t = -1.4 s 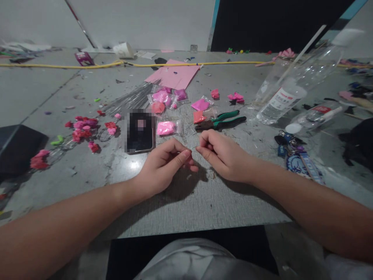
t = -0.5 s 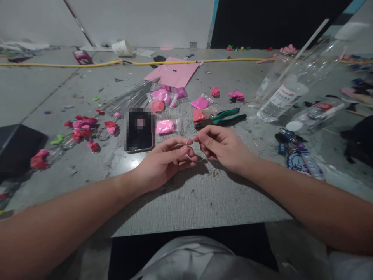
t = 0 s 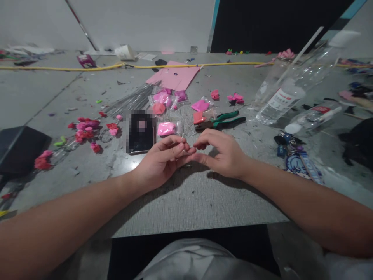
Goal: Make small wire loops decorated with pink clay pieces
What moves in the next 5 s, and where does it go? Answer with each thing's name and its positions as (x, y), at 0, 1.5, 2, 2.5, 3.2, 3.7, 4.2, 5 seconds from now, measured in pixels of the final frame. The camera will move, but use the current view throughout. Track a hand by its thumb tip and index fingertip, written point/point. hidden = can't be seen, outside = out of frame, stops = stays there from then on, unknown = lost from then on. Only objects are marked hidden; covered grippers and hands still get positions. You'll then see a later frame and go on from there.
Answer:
thin silver wire loop: (189, 152) (199, 135) (189, 151) (188, 148) (188, 151) (189, 152) (192, 150) (194, 149)
small pink clay flower: (119, 117) (128, 111) (185, 135) (184, 138) (181, 137) (182, 137) (179, 132) hidden
left hand: (188, 147)/(183, 143) (134, 106)/(142, 110) (185, 146)/(192, 134) (186, 149)/(189, 129) (182, 145)/(189, 127) (185, 146)/(189, 129) (184, 137)/(184, 127) (199, 145)/(193, 157)
right hand: (191, 156)/(196, 153) (200, 145)/(202, 128) (196, 179)/(181, 172) (191, 173)/(179, 160) (197, 171)/(185, 169) (196, 172)/(184, 174) (203, 156)/(197, 155) (191, 148)/(198, 146)

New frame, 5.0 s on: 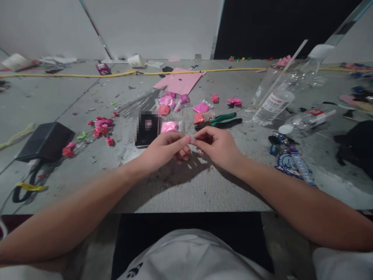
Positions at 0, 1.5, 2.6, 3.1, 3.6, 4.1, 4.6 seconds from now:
thin silver wire loop: (190, 143) (183, 138) (187, 147) (186, 148) (190, 156) (190, 148) (191, 146)
left hand: (194, 138)/(189, 150) (191, 142)/(184, 137) (191, 141)/(184, 143) (187, 140)/(186, 141) (189, 151)/(191, 154) (188, 140)/(188, 142) (188, 140)/(190, 141)
right hand: (188, 141)/(194, 142) (190, 139)/(189, 143) (191, 143)/(191, 143) (191, 145)/(191, 150) (192, 163)/(192, 170) (191, 144)/(193, 143) (193, 140)/(194, 147)

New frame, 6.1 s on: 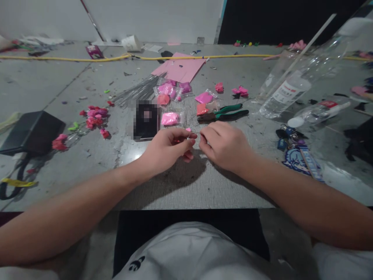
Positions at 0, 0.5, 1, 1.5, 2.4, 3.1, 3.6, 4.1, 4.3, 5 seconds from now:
left hand: (199, 142)/(197, 141) (198, 135)/(195, 135) (196, 130)/(195, 135) (197, 133)/(191, 143) (194, 136)/(193, 135) (189, 130)/(185, 138) (187, 131)/(186, 138) (188, 131)/(182, 142) (189, 135)/(185, 141) (192, 135)/(188, 139)
right hand: (204, 136)/(204, 143) (202, 126)/(202, 129) (199, 126)/(201, 131) (198, 135)/(198, 132) (203, 130)/(201, 134) (201, 130)/(203, 133) (197, 135)/(193, 128) (198, 132)/(194, 136) (199, 133)/(197, 136) (194, 132)/(195, 140)

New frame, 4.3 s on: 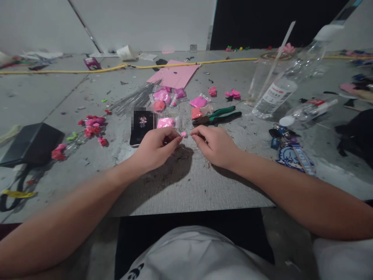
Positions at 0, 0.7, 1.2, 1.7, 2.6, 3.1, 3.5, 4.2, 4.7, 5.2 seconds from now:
thin silver wire loop: (188, 142) (186, 148) (184, 149) (186, 146) (186, 151) (185, 152) (185, 147) (188, 142) stops
left hand: (183, 139)/(180, 146) (185, 139)/(182, 143) (178, 137)/(177, 142) (186, 139)/(182, 144) (175, 141)/(181, 147) (173, 142)/(181, 150) (172, 138)/(181, 144) (186, 138)/(182, 143) (189, 141)/(185, 146) (180, 136)/(175, 143)
right hand: (193, 137)/(191, 140) (187, 136)/(189, 143) (185, 143)/(191, 148) (192, 143)/(196, 146) (190, 146)/(190, 160) (186, 155)/(196, 159) (187, 146)/(193, 149) (192, 135)/(196, 140) (196, 136)/(202, 146) (191, 139)/(197, 142)

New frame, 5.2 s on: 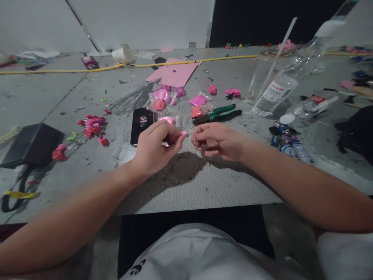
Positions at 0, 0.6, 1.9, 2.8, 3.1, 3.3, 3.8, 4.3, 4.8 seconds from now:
thin silver wire loop: (189, 142) (189, 138) (183, 143) (191, 145) (189, 146) (189, 150) (190, 152) (189, 151) (190, 146)
left hand: (181, 135)/(176, 142) (180, 137)/(179, 142) (191, 144)/(190, 139) (181, 147)/(184, 146) (180, 149)/(180, 150) (181, 150)/(179, 152) (181, 152)/(178, 155) (181, 147)/(181, 149) (187, 142)/(185, 149)
right hand: (192, 138)/(198, 140) (192, 139)/(195, 139) (193, 137)/(193, 139) (189, 138)/(189, 139) (190, 143)/(187, 142) (190, 145)/(187, 147) (190, 146)/(188, 150) (188, 144)/(188, 145) (188, 140)/(190, 143)

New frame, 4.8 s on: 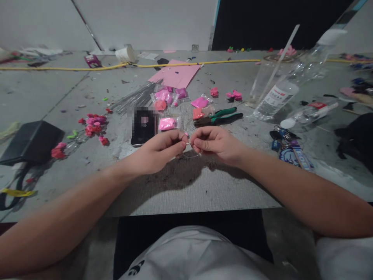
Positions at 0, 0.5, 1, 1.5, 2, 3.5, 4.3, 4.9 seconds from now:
thin silver wire loop: (191, 148) (193, 150) (187, 142) (189, 146) (191, 147) (190, 149) (183, 158) (191, 146)
left hand: (189, 144)/(186, 151) (192, 152)/(190, 162) (190, 140)/(189, 143) (189, 147)/(187, 147) (194, 150)/(189, 150) (193, 145)/(185, 147) (192, 163)/(188, 162) (192, 147)/(187, 150)
right hand: (190, 142)/(192, 145) (188, 145)/(191, 148) (188, 149)/(192, 148) (190, 155)/(194, 155) (192, 149)/(193, 153) (187, 154)/(195, 150) (190, 166)/(195, 169) (198, 143)/(199, 151)

